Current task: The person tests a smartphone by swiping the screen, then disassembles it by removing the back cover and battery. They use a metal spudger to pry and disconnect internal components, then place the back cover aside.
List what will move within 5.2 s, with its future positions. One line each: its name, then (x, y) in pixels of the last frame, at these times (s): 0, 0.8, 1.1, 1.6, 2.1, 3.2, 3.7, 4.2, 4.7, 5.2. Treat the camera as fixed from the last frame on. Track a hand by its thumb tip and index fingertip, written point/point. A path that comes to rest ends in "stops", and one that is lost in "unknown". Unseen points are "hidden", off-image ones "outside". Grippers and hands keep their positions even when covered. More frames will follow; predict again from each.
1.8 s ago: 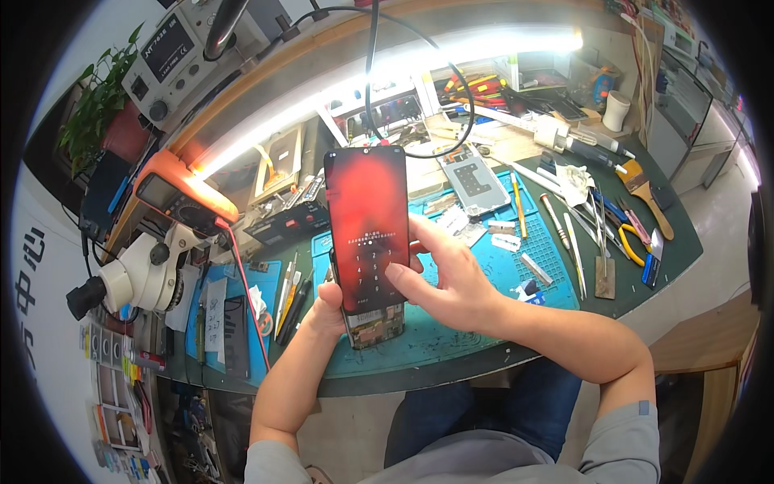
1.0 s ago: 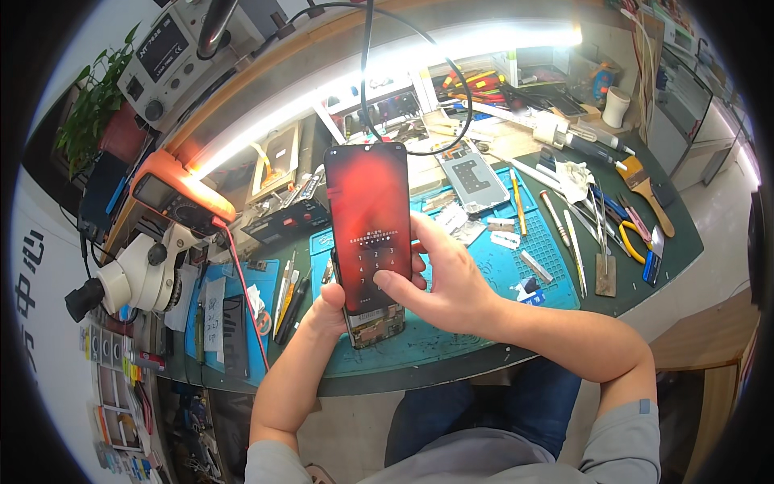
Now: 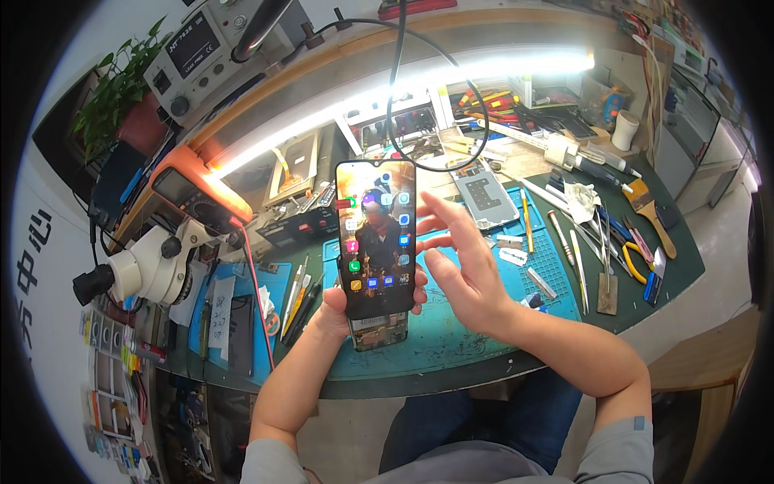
open phone body with battery and circuit board: (379, 324) (382, 324) (382, 323) (376, 324) (379, 314) (386, 316) (384, 316) (387, 312) (385, 310) (381, 312)
left hand: (310, 294)/(414, 242) (339, 295)/(410, 233) (324, 296)/(409, 226) (305, 301)/(407, 233) (319, 283)/(412, 236) (330, 290)/(409, 234) (325, 293)/(414, 237) (339, 289)/(411, 236) (333, 287)/(404, 238) (332, 288)/(402, 230)
right hand: (427, 255)/(425, 192) (400, 313)/(379, 269) (420, 268)/(429, 200) (417, 269)/(409, 214) (400, 297)/(404, 212) (405, 265)/(399, 231) (400, 288)/(415, 204) (389, 320)/(373, 265) (387, 326)/(375, 264) (394, 305)/(392, 239)

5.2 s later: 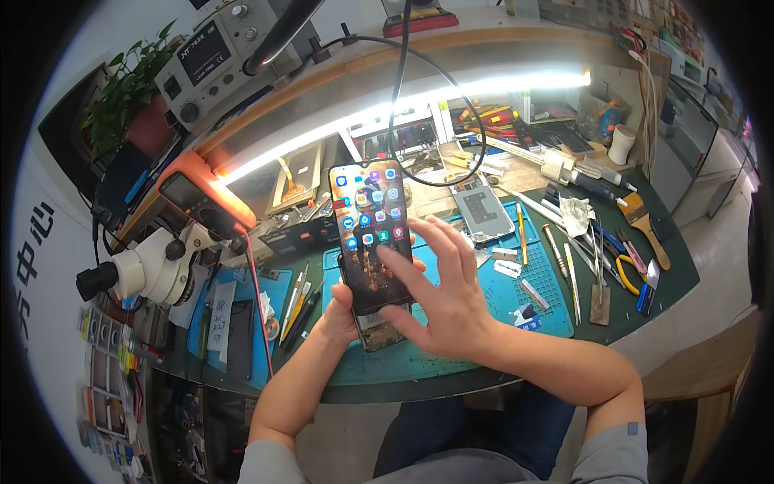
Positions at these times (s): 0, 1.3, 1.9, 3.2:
smartphone display panel: (371, 235) (372, 234) (368, 233) (345, 223)
open phone body with battery and circuit board: (379, 319) (382, 319) (378, 319) (351, 304)
left hand: (333, 294)/(401, 241) (332, 294)/(399, 245) (329, 291)/(392, 239) (278, 250)/(377, 224)
right hand: (391, 313)/(391, 249) (383, 333)/(382, 265) (388, 317)/(397, 247) (389, 299)/(379, 302)

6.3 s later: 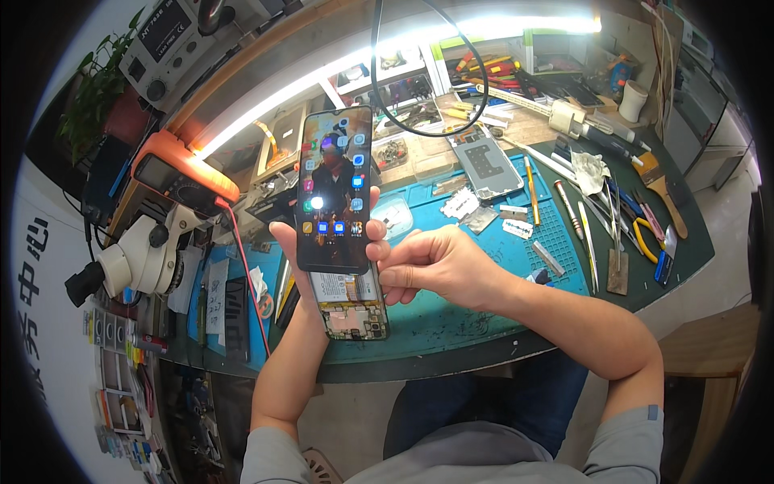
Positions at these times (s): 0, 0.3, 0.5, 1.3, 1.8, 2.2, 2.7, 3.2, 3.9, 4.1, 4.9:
smartphone display panel: (335, 190) (334, 190) (334, 190) (334, 189) (333, 190) (331, 188) (380, 198) (390, 205) (390, 211) stops
open phone body with battery and circuit board: (346, 282) (345, 283) (345, 283) (346, 282) (345, 284) (346, 281) (379, 294) (383, 301) (381, 307) stops
left hand: (263, 228)/(372, 189) (262, 230)/(372, 189) (262, 230)/(371, 189) (263, 228)/(372, 188) (262, 229)/(372, 189) (255, 231)/(368, 187) (314, 249)/(398, 206) (328, 261)/(411, 222) (321, 269)/(404, 224) (324, 271)/(407, 221) (316, 275)/(414, 218)

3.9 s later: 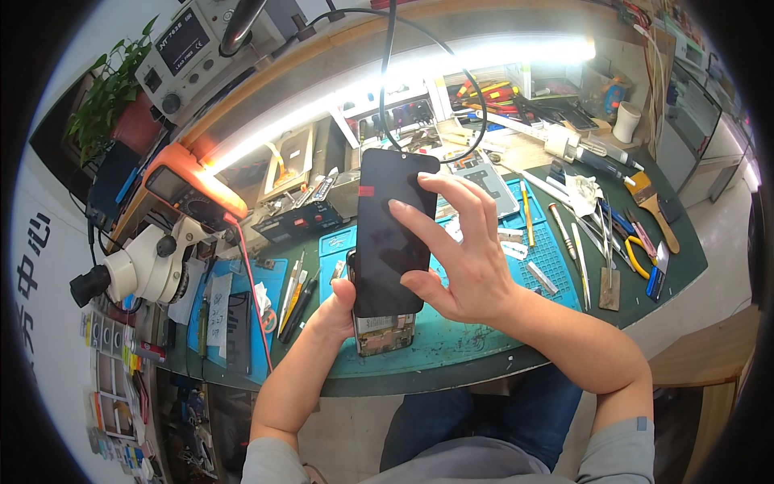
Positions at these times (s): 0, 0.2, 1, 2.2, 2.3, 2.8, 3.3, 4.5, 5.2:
smartphone display panel: (395, 232) (398, 233) (396, 234) (399, 243) (406, 252) (427, 305) (462, 306) (461, 324) (461, 324)
open phone body with battery and circuit board: (383, 323) (385, 324) (385, 326) (376, 323) (374, 318) (402, 332) (416, 325) stops
left hand: (330, 284)/(408, 245) (334, 287)/(410, 242) (327, 290)/(417, 239) (332, 272)/(425, 257) (348, 254)/(427, 259) (397, 256)/(459, 307) (346, 213)/(389, 221) (351, 211)/(385, 219) (364, 223)/(388, 227)
right hand: (402, 276)/(400, 209) (406, 273)/(406, 205) (416, 261)/(422, 192) (447, 253)/(390, 212) (441, 270)/(376, 248) (452, 314)/(389, 314) (486, 333)/(430, 270) (435, 309)/(408, 315) (418, 314)/(402, 317)

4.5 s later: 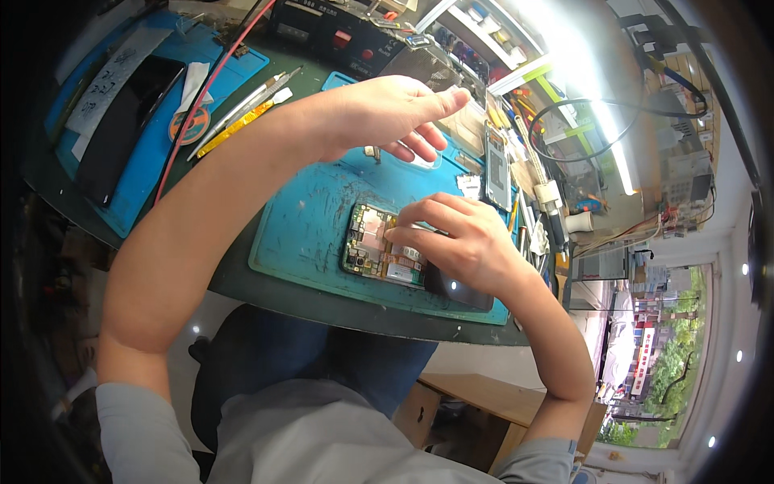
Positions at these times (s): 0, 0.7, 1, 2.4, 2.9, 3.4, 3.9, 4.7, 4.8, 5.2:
smartphone display panel: (461, 278) (461, 278) (461, 278) (461, 278) (461, 278) (461, 278) (461, 278) (465, 274) (463, 270) (536, 252)
left hand: (472, 101)/(441, 126) (465, 122)/(440, 135) (462, 129)/(440, 138) (466, 151)/(442, 141) (464, 151)/(442, 140) (464, 156)/(444, 145) (458, 153)/(444, 147) (464, 143)/(448, 138) (460, 136)/(442, 131) (454, 130)/(438, 124)
right hand: (424, 246)/(399, 236) (411, 242)/(392, 235) (405, 242)/(387, 236) (404, 260)/(396, 258) (402, 245)/(396, 255) (403, 247)/(396, 253) (401, 244)/(394, 250) (456, 312)/(468, 236) (456, 311)/(468, 242) (559, 251)/(528, 223)

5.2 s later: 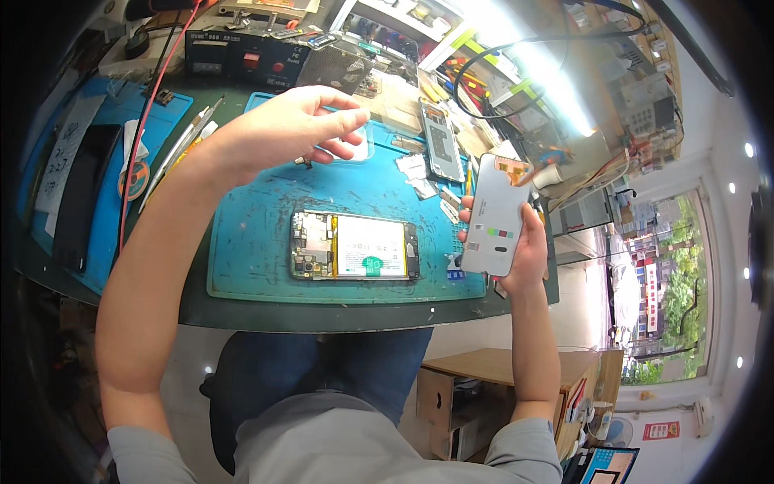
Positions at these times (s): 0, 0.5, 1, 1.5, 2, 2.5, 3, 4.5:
smartphone display panel: (496, 215) (464, 151) stops
open phone body with battery and circuit board: (354, 247) (354, 247) (354, 247) (363, 179) (350, 119) (358, 113) (358, 112) (363, 127)
left hand: (367, 116)/(360, 115) (358, 154)/(353, 125) (329, 155)/(328, 117) (301, 14)/(295, 22) (316, 66)/(385, 105) (339, 87)/(380, 102) (346, 92)/(376, 102) (364, 109)/(383, 120)
right hand: (521, 209)/(482, 188) (473, 138)/(472, 133) (407, 246)/(414, 196) (398, 188)/(376, 178) (358, 153)/(381, 128) (349, 169)/(368, 146) (347, 165)/(367, 142) (352, 165)/(352, 167)

